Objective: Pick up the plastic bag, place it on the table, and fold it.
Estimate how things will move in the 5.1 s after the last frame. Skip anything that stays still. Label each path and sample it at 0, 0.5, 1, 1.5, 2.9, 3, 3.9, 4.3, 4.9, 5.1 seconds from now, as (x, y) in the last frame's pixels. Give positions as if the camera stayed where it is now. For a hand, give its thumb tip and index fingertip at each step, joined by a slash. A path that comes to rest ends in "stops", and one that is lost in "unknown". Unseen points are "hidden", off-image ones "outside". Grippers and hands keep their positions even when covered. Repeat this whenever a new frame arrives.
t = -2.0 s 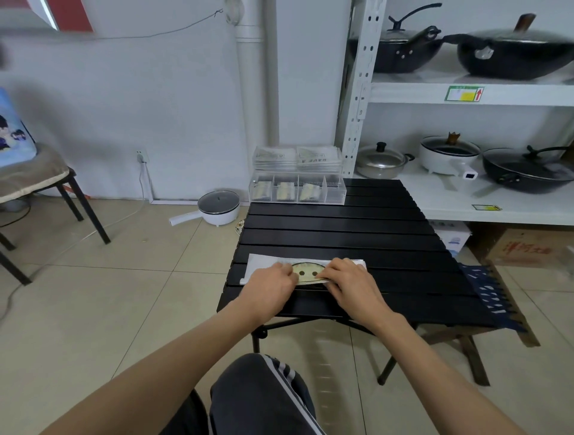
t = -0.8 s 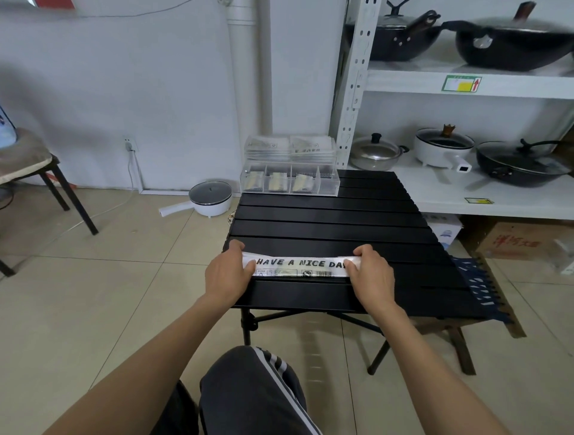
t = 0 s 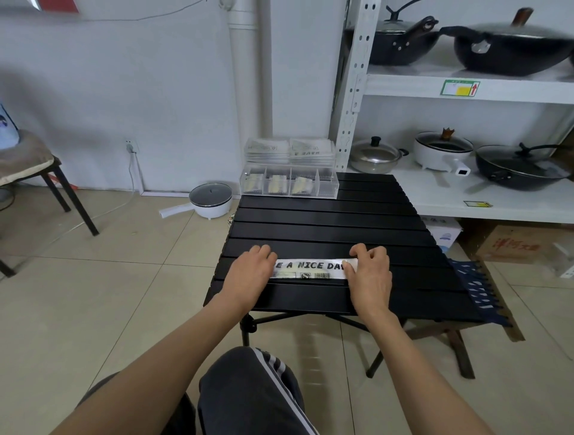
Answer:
white printed plastic bag: (303, 269) (297, 268) (313, 266) (311, 231) (296, 254) stops
left hand: (259, 283)/(268, 268) (288, 266)/(274, 249) (294, 270)/(304, 256) (300, 244)/(305, 236) (290, 274)/(279, 275) (291, 271)/(279, 271) (291, 266)/(280, 276) (292, 268)/(289, 253) (291, 267)/(291, 252) (298, 272)/(295, 254)
right hand: (346, 262)/(352, 255) (320, 276)/(317, 265) (320, 277)/(314, 266) (342, 263)/(337, 247) (303, 268)/(304, 271) (304, 267)/(305, 272) (307, 263)/(311, 261) (308, 263)/(311, 260) (307, 278)/(304, 249) (307, 272)/(302, 252)

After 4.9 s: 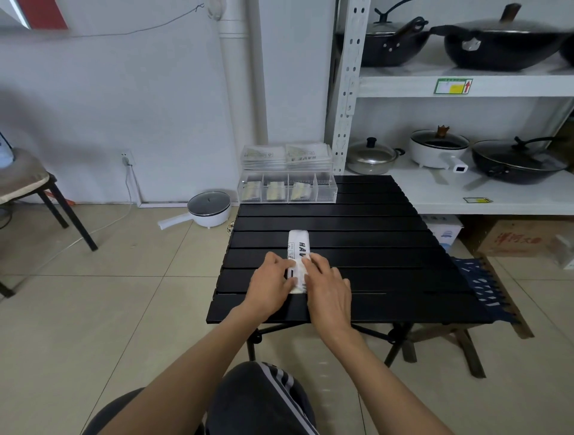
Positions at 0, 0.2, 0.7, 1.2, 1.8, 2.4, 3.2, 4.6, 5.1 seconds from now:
white printed plastic bag: (299, 259) (299, 259) (302, 254) (305, 258) (306, 262) (303, 263) (301, 231) (320, 182) hidden
left hand: (294, 275)/(293, 260) (301, 280)/(297, 262) (298, 262)/(299, 260) (294, 261)/(292, 257) (292, 262)/(298, 249) (296, 265)/(302, 254) (290, 242)/(296, 216) (305, 181)/(313, 170) (296, 185)/(304, 177)
right hand: (311, 286)/(306, 256) (310, 280)/(304, 259) (317, 278)/(302, 262) (311, 261)/(315, 267) (313, 266)/(315, 258) (319, 274)/(319, 248) (308, 227)/(314, 210) (329, 177)/(326, 176) (326, 176)/(323, 175)

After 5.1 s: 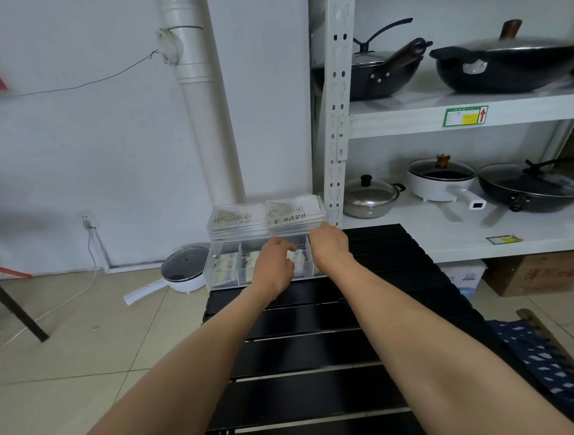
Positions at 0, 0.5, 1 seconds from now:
left hand: (284, 260)/(294, 247) (282, 261)/(288, 250) (267, 265)/(271, 250)
right hand: (322, 242)/(318, 239) (314, 249)/(311, 243) (310, 251)/(303, 240)

